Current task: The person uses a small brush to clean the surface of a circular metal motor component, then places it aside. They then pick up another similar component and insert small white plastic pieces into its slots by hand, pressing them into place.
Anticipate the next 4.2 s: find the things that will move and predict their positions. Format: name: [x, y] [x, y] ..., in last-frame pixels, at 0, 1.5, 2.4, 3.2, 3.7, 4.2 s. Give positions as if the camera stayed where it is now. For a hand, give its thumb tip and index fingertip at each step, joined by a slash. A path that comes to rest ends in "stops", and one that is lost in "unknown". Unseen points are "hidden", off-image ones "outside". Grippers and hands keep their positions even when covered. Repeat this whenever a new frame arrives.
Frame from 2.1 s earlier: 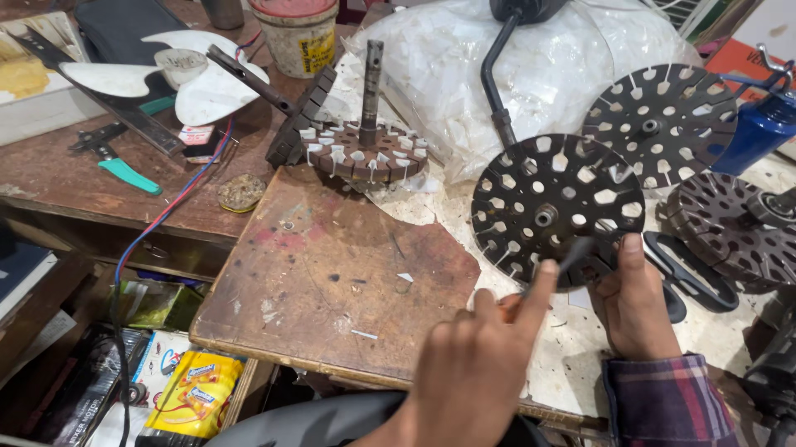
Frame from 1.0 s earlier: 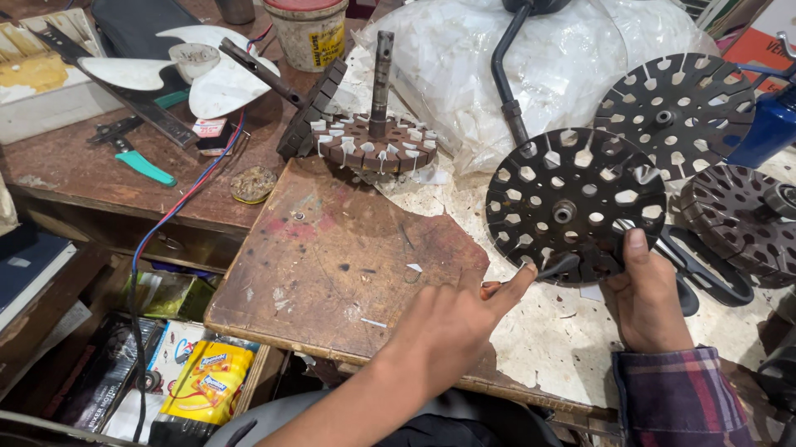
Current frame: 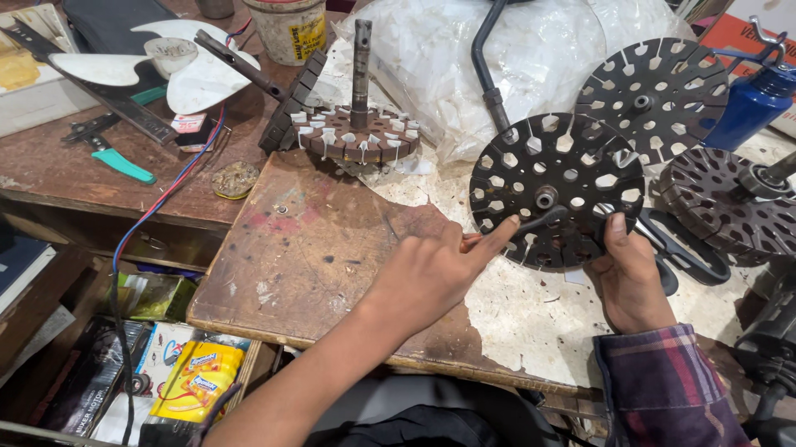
black slotted motor stator disc: [556, 191] [566, 193] [588, 204] stops
dark gray toothbrush: [517, 230] [529, 200] [519, 206] [555, 221] [534, 227] [534, 227]
left hand: [473, 247]/[527, 211] [500, 221]/[488, 218] [494, 228]/[480, 234] [538, 245]/[517, 255] [519, 256]/[502, 260] [515, 250]/[499, 254]
right hand: [620, 217]/[578, 215] [607, 237]/[617, 184] [611, 266]/[641, 184] stops

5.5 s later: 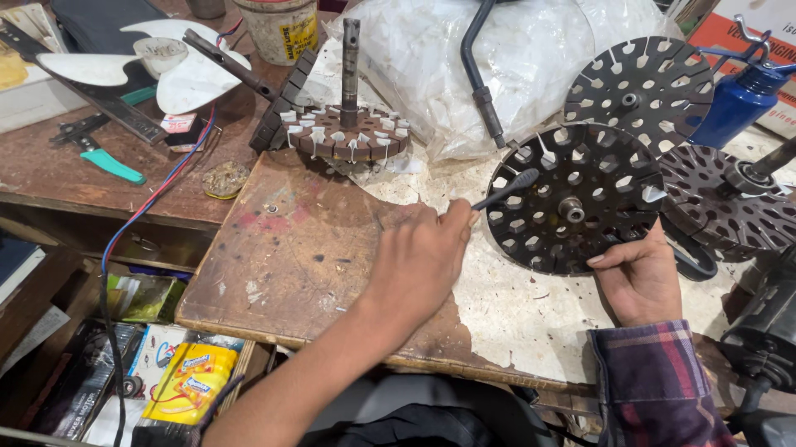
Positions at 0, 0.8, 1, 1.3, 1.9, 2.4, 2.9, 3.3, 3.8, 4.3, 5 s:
dark gray toothbrush: [488, 201] [503, 181] [503, 225] [505, 216] [482, 190] [496, 235] [483, 198] [494, 198] [489, 205] [488, 247] [480, 254]
left hand: [464, 228]/[457, 229] [481, 207]/[470, 209] [490, 233]/[475, 232] [487, 229]/[475, 229] [460, 217]/[460, 220] [465, 233]/[459, 225] [464, 230]/[449, 224] [475, 231]/[460, 229] [466, 217]/[449, 218] [452, 262]/[452, 250] [473, 258]/[455, 253]
right hand: [601, 256]/[625, 182] [599, 260]/[627, 182] [597, 260]/[632, 180] [598, 259]/[630, 182] [601, 258]/[629, 179] [600, 258]/[630, 178] [603, 256]/[632, 179] [603, 253]/[621, 179] [610, 231]/[616, 181] [601, 224]/[610, 189] [593, 219]/[605, 180]

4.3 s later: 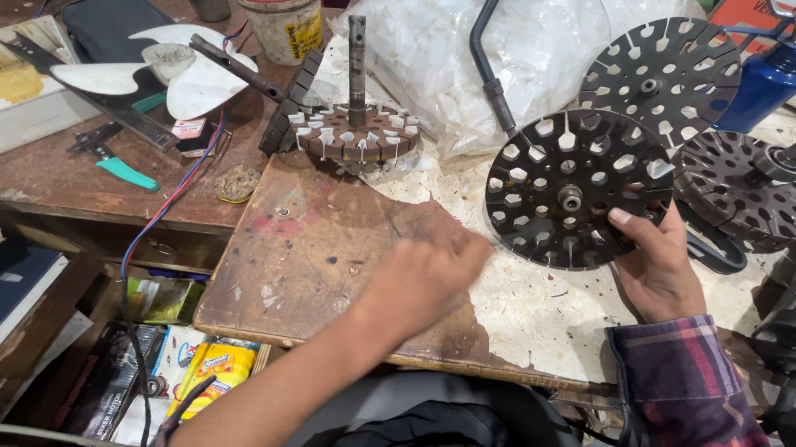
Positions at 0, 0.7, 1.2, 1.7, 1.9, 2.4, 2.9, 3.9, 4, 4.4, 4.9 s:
black slotted motor stator disc: [578, 189] [575, 186] [578, 186] [577, 187] [577, 188] [581, 188] [582, 188] [591, 184] [599, 185] stops
dark gray toothbrush: [500, 243] [492, 250] [514, 251] [508, 250] [504, 232] [495, 226] [507, 231] [513, 206] [518, 224] [518, 211] [518, 214]
left hand: [463, 259]/[463, 247] [485, 255]/[466, 250] [505, 275]/[480, 287] [492, 262]/[474, 267] [488, 245]/[473, 250] [484, 237]/[464, 241] [490, 241]/[473, 249] [495, 228]/[472, 222] [498, 231]/[476, 226] [498, 232]/[488, 220] [508, 240]/[479, 238]
right hand: [617, 217]/[626, 181] [609, 212]/[620, 171] [611, 213]/[621, 177] [611, 214]/[621, 179] [612, 216]/[622, 179] [614, 216]/[630, 169] [612, 217]/[630, 167] [627, 216]/[635, 186] [624, 220]/[632, 187] [629, 227]/[643, 191] [623, 231]/[644, 196]

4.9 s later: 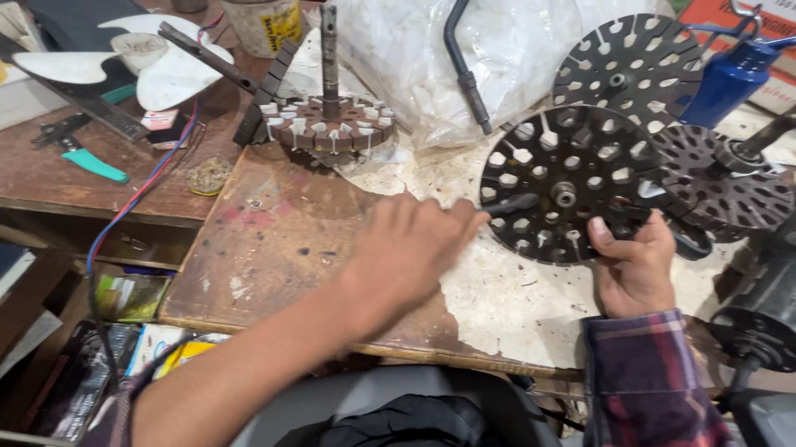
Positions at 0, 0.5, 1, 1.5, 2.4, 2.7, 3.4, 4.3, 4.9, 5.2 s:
dark gray toothbrush: [493, 210] [505, 222] [493, 212] [499, 245] [488, 227] [485, 142] [464, 175] [436, 194] [501, 202] [507, 191]
left hand: [482, 236]/[455, 235] [491, 233]/[466, 231] [477, 226]/[458, 221] [484, 247]/[460, 233] [472, 239]/[454, 218] [466, 172]/[449, 149] [453, 201]/[431, 213] [443, 222]/[424, 224] [508, 253]/[497, 225] [539, 242]/[496, 196]
right hand: [595, 227]/[616, 193] [594, 233]/[616, 192] [596, 231]/[615, 187] [597, 226]/[613, 186] [601, 229]/[618, 189] [595, 229]/[628, 184] [595, 220]/[627, 162] [594, 220]/[624, 161] [595, 224]/[628, 175] [604, 226]/[637, 189]

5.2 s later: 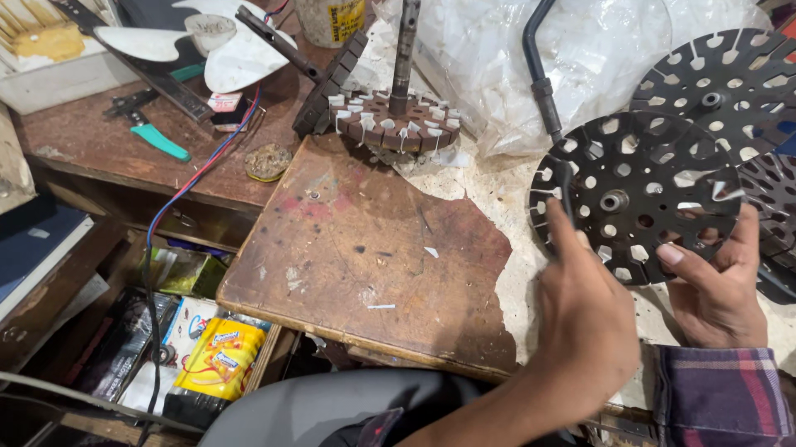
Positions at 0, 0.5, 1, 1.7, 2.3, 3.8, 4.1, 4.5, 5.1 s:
black slotted motor stator disc: [634, 199] [643, 204] [644, 207] [641, 207] [624, 207] [593, 195] stops
dark gray toothbrush: [567, 206] [575, 197] [600, 222] [545, 197] [534, 209] [613, 262] [606, 259] [594, 248] [593, 238]
left hand: [598, 264]/[554, 210] [608, 265]/[575, 203] [612, 278]/[580, 211] [567, 268]/[556, 199] [478, 250]/[545, 195] [588, 295]/[626, 250] [576, 296]/[619, 253] [567, 292]/[611, 251] [551, 268]/[600, 227]
right hand: [663, 254]/[708, 219] [667, 253]/[709, 199] [668, 254]/[709, 206] [665, 250]/[700, 209] [659, 246]/[685, 208] [681, 233]/[657, 203] [682, 232]/[649, 211] [679, 238]/[647, 226] [680, 241]/[647, 223]

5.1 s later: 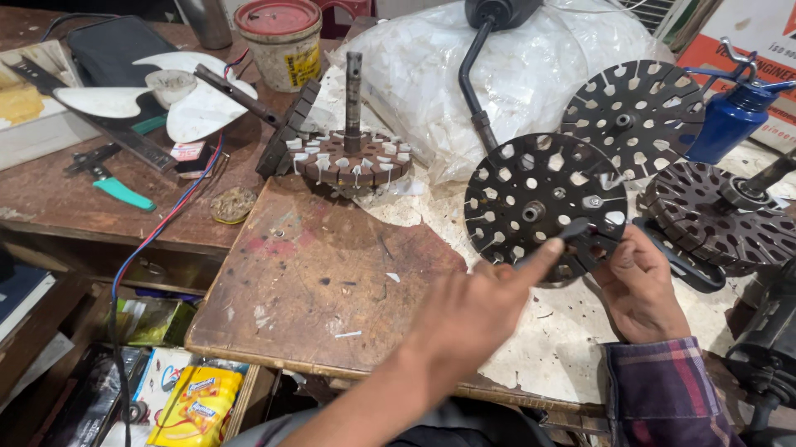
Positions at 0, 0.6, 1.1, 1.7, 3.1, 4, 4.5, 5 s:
black slotted motor stator disc: [545, 209] [537, 201] [532, 201] [527, 209] [530, 209] [532, 212] [527, 207] [520, 202]
dark gray toothbrush: [545, 250] [535, 255] [519, 256] [501, 256] [506, 270] [513, 276] [505, 263] [476, 254]
left hand: [511, 281]/[550, 239] [510, 284]/[550, 242] [481, 284]/[534, 245] [478, 291]/[507, 252] [474, 302]/[510, 264] [488, 308]/[519, 273] [477, 281]/[512, 259] [453, 278]/[467, 246]
right hand: [625, 244]/[597, 230] [598, 245]/[582, 224] [600, 238]/[569, 238] [604, 246]/[569, 253] [538, 275]/[555, 219] [541, 279]/[554, 227] [546, 277]/[554, 229] [547, 262]/[552, 222]

